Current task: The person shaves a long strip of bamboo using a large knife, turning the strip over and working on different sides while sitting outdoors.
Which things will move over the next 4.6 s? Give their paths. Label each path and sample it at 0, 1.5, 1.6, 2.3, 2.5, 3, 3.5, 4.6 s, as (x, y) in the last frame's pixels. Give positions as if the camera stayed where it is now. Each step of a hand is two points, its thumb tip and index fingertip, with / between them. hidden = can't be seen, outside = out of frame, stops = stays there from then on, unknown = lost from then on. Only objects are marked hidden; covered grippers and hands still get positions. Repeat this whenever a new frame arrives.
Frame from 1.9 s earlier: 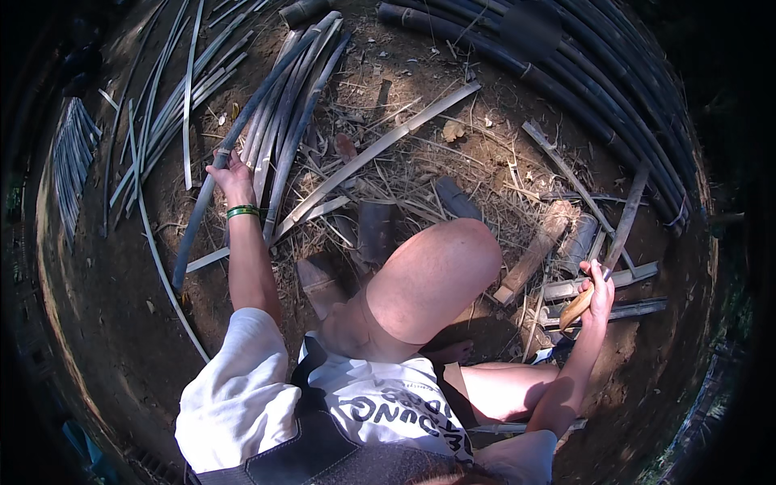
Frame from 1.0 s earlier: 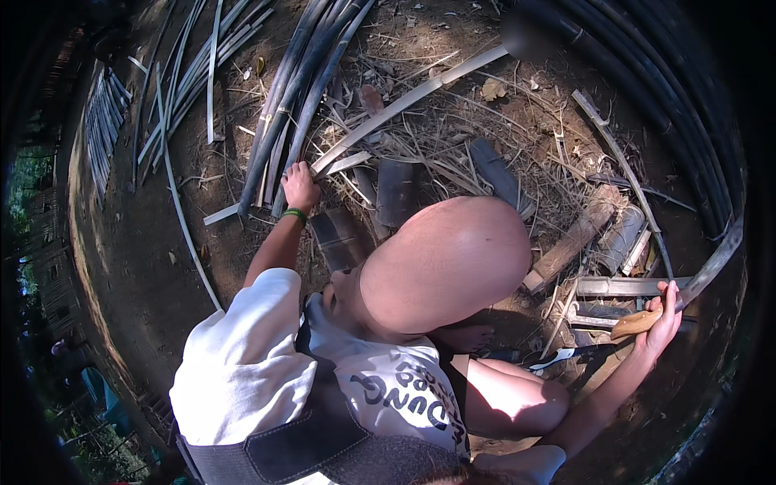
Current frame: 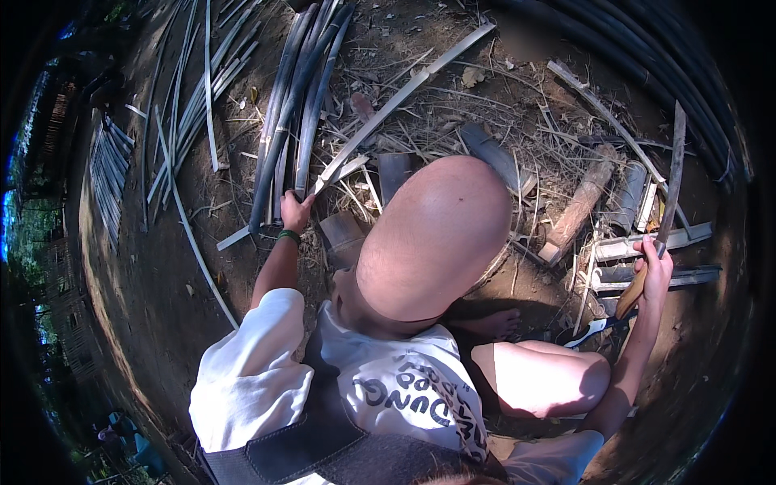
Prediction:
large knife with wooden handle: (669, 212) (653, 211) (655, 210) (661, 208) (661, 209) (655, 202) (726, 172) (543, 177)
long bamboo strip with pale inner face: (390, 105) (389, 96) (390, 93) (346, 61) (360, 33) outside outside hidden
left hand: (312, 196)/(293, 192) (290, 198)/(286, 181) (289, 198)/(285, 180) (200, 156)/(191, 139) (185, 111)/(191, 95) unknown
right hand: (648, 236)/(645, 241) (635, 231)/(633, 235) (635, 231)/(633, 236) (640, 235)/(636, 240) (640, 230)/(636, 237) (636, 228)/(630, 233) (718, 193)/(687, 201) (530, 185)/(506, 205)

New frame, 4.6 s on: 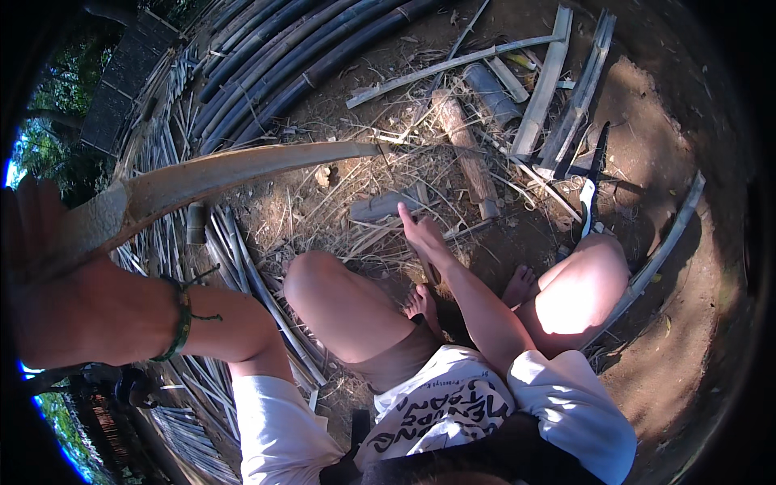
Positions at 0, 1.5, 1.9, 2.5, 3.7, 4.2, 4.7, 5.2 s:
large knife with wooden handle: (398, 192) (385, 185) (411, 192) (354, 169) (285, 215) (286, 182) (215, 205) (254, 197)
long bamboo strip with pale inner face: hidden hidden (230, 194) (212, 185) (183, 200) (187, 182) (164, 219) (177, 239)
right hand: (394, 209)/(404, 234) (394, 203)/(398, 239) (411, 206)/(418, 237) (372, 207)/(378, 230) (332, 269)/(346, 277) (327, 263)/(340, 271) (292, 289)/(312, 298) (318, 271)/(344, 277)

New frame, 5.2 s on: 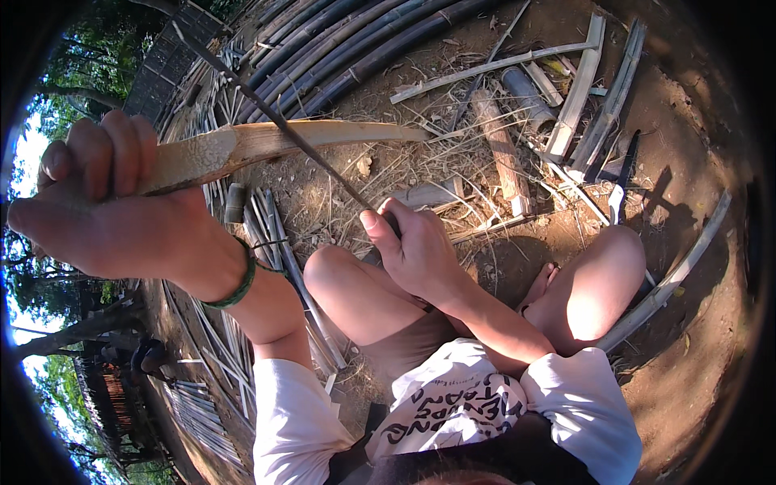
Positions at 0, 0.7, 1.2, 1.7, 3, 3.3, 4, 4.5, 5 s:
large knife with wooden handle: (309, 152) (318, 159) (300, 177) (412, 162) (446, 176) (421, 171) (306, 137) (275, 150) (301, 146)
long bamboo strip with pale inner face: (255, 142) (275, 146) (282, 148) (291, 135) (289, 147) (278, 142) (246, 126) (256, 127) (278, 129)
left hand: (46, 170)/(93, 201) (35, 194)/(95, 207) (38, 206)/(88, 203) (33, 192)/(78, 190) (54, 237)/(69, 204) unknown
right hand: (360, 221)/(382, 235) (375, 224)/(394, 235) (378, 233)/(400, 238) (426, 202)/(436, 207) (445, 186)/(458, 200) (435, 190)/(449, 205) (345, 201)/(360, 219) (334, 237)/(363, 243) (362, 227)/(384, 241)

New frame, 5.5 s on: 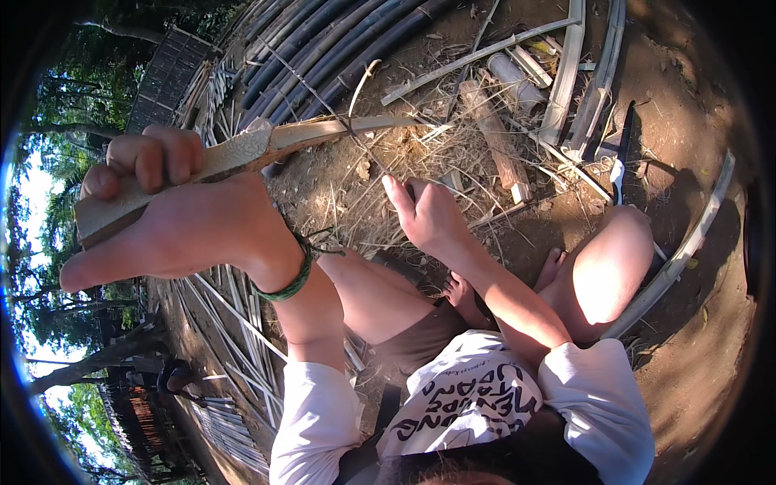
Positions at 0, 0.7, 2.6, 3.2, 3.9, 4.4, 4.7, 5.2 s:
large knife with wooden handle: (359, 143) (344, 144) (417, 178) (438, 174) (281, 137) (220, 172) (242, 174) (256, 173)
long bamboo strip with pale inner face: (281, 141) (268, 144) (249, 168) (231, 164) (220, 146) (239, 176) (263, 177) (275, 179)
left hand: (80, 322)/(126, 184) (81, 309)/(116, 198) (78, 215)/(81, 214) (57, 256)/(78, 204) (35, 218)/(75, 153) (58, 304)/(111, 172) (65, 343)/(121, 190) (62, 342)/(108, 205)
right hand: (384, 187)/(406, 212) (380, 191)/(397, 206) (434, 198)/(448, 215) (442, 186)/(452, 211) (316, 196)/(335, 220) (306, 252)/(342, 257) (333, 253)/(356, 264) (332, 266)/(364, 265)

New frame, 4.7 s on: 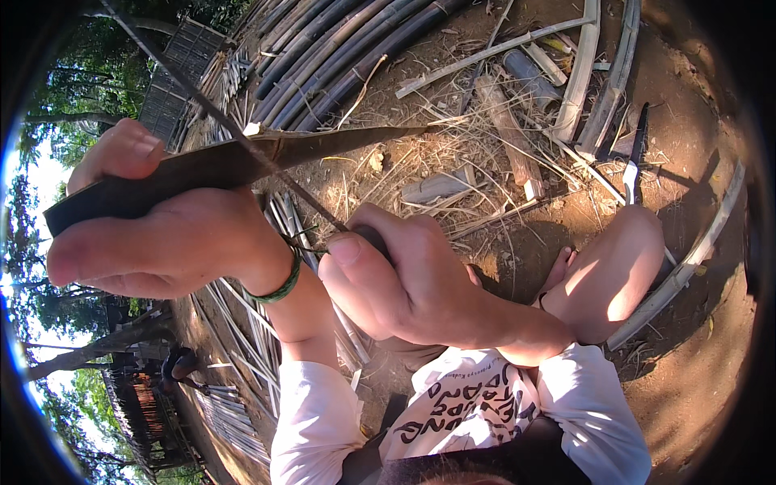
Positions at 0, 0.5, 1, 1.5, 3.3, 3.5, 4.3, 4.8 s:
large knife with wooden handle: (257, 154) (276, 152) (267, 158) (348, 138) (418, 147) (449, 149) (405, 144) (403, 139)
long bamboo strip with pale inner face: (281, 150) (294, 152) (293, 154) (291, 164) hidden (268, 139) (264, 144) (254, 148)
left hand: (59, 309)/(132, 158) (54, 305)/(118, 170) (59, 312)/(132, 172) (70, 332)/(124, 190) unknown
right hand: (347, 237)/(369, 251) (345, 251)/(377, 252) (354, 244)/(378, 255) (383, 206)/(409, 229) (434, 166)/(450, 191) (453, 160)/(466, 184) (407, 165)/(422, 193) (416, 167)/(436, 195)

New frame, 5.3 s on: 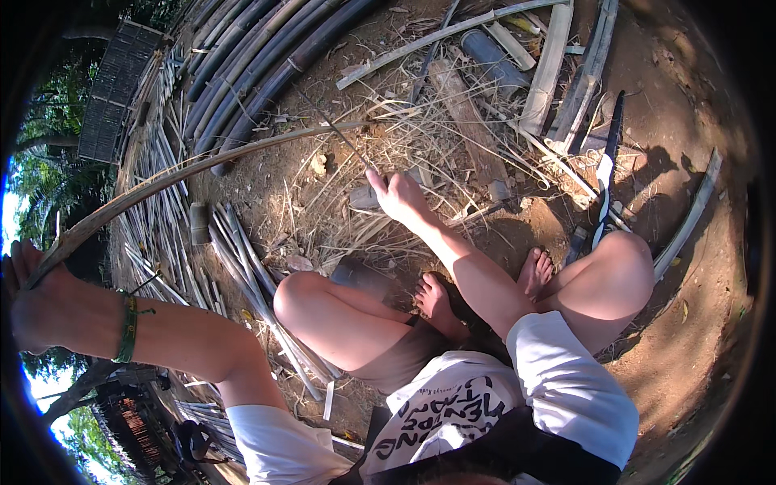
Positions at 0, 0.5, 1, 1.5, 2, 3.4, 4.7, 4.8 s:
large knife with wooden handle: (358, 154) (418, 155) (368, 178) (384, 166) (427, 172) (394, 276) stops
long bamboo strip with pale inner face: (170, 179) (185, 153) (198, 184) (205, 192) (203, 189) (203, 258) (196, 15) (179, 39)
right hand: (379, 171)/(397, 194) (409, 164)/(422, 189) (379, 183)/(402, 203) (392, 175)/(413, 199) (425, 187)/(442, 198) (365, 197)/(367, 202) outside/(179, 6) (172, 19)/(160, 33)

